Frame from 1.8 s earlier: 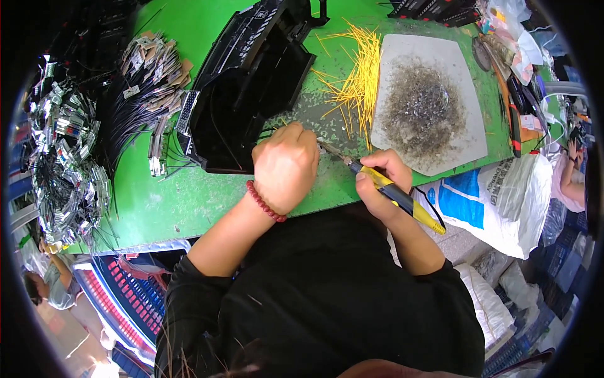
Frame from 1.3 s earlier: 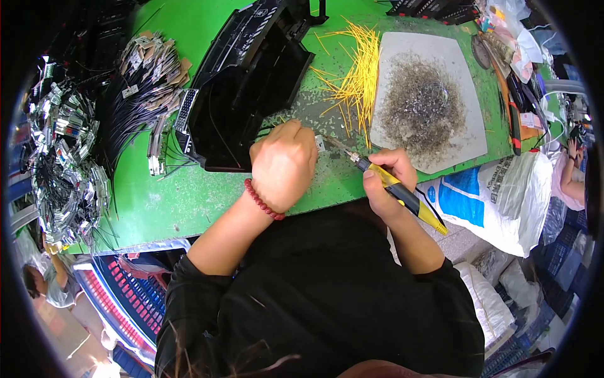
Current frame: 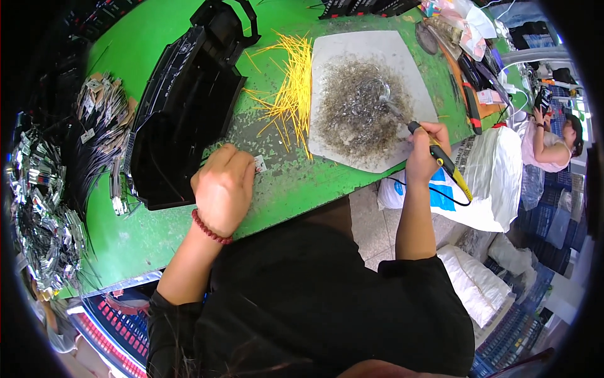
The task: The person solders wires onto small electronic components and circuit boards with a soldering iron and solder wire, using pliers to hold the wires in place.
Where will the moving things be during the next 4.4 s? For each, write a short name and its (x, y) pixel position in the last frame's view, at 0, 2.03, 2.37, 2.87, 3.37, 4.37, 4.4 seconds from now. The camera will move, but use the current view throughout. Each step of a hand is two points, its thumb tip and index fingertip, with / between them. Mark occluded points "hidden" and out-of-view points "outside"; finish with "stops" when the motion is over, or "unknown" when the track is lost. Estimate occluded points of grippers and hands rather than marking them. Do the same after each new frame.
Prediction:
yellow and black soldering iron: (433, 148) (337, 183) (335, 193) (335, 194) (313, 176) (538, 102) (537, 97)
right hand: (418, 127)/(421, 126) (308, 176)/(316, 165) (308, 189)/(316, 178) (307, 187)/(314, 176) (282, 166)/(284, 145) (528, 81)/(526, 74) (526, 73)/(522, 66)

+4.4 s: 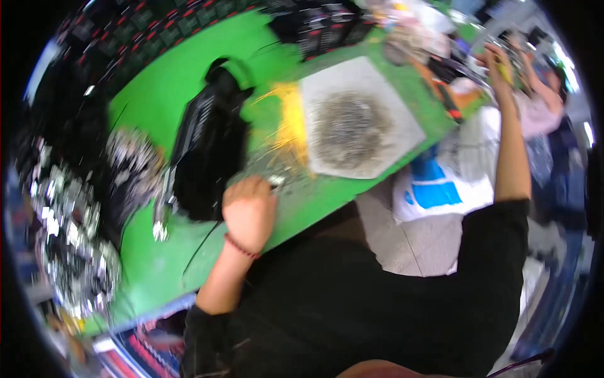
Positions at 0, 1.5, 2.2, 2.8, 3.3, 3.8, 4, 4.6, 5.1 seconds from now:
yellow and black soldering iron: (503, 68) (334, 159) (327, 171) (323, 173) (320, 176) (316, 175) (316, 180) (380, 175) (418, 149)
small circuit board with wires: (277, 181) (277, 184) (289, 180) (286, 182) (287, 185) (285, 184) (288, 184) (283, 185) (279, 186)
left hand: (272, 198)/(269, 188) (195, 210)/(186, 187) (281, 183)/(278, 183) (277, 185)/(274, 188) (279, 186)/(275, 187) (277, 190)/(273, 192) (279, 193)/(274, 191) (277, 194)/(276, 191) (272, 196)/(271, 194)
right hand: (485, 51)/(482, 46) (301, 157)/(308, 137) (295, 174)/(301, 152) (291, 182)/(295, 155) (292, 191)/(293, 164) (290, 190)/(287, 166) (290, 190)/(288, 169) (380, 176)/(359, 153) (400, 138)/(402, 132)

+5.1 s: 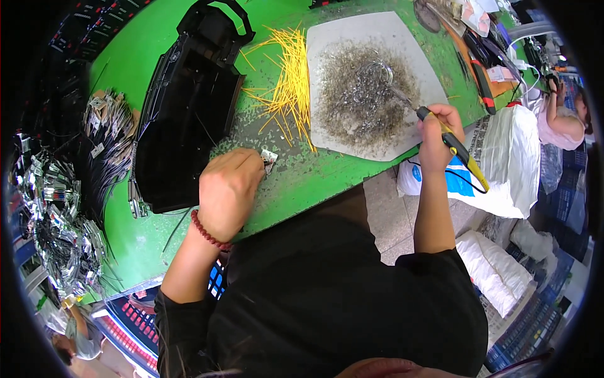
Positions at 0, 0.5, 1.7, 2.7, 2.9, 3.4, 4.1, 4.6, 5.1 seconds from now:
yellow and black soldering iron: (444, 133) (441, 125) (353, 190) (354, 190) (354, 191) (350, 192) (348, 192) (347, 176) (281, 154)
small circuit board with wires: (269, 158) (270, 157) (275, 155) (276, 155) (277, 156) (275, 155) (275, 155) (275, 155) (251, 152)
left hand: (258, 172)/(256, 170) (258, 172)/(254, 169) (263, 165)/(260, 163) (263, 165)/(259, 166) (263, 164)/(259, 165) (262, 166)/(259, 165) (263, 165)/(259, 165) (262, 164)/(259, 164) (249, 168)/(243, 162)
right hand: (425, 115)/(427, 109) (421, 106)/(422, 101) (328, 184)/(332, 173) (329, 184)/(335, 175) (330, 187)/(336, 175) (325, 187)/(330, 176) (323, 187)/(328, 177) (325, 177)/(328, 146) (272, 171)/(255, 165)

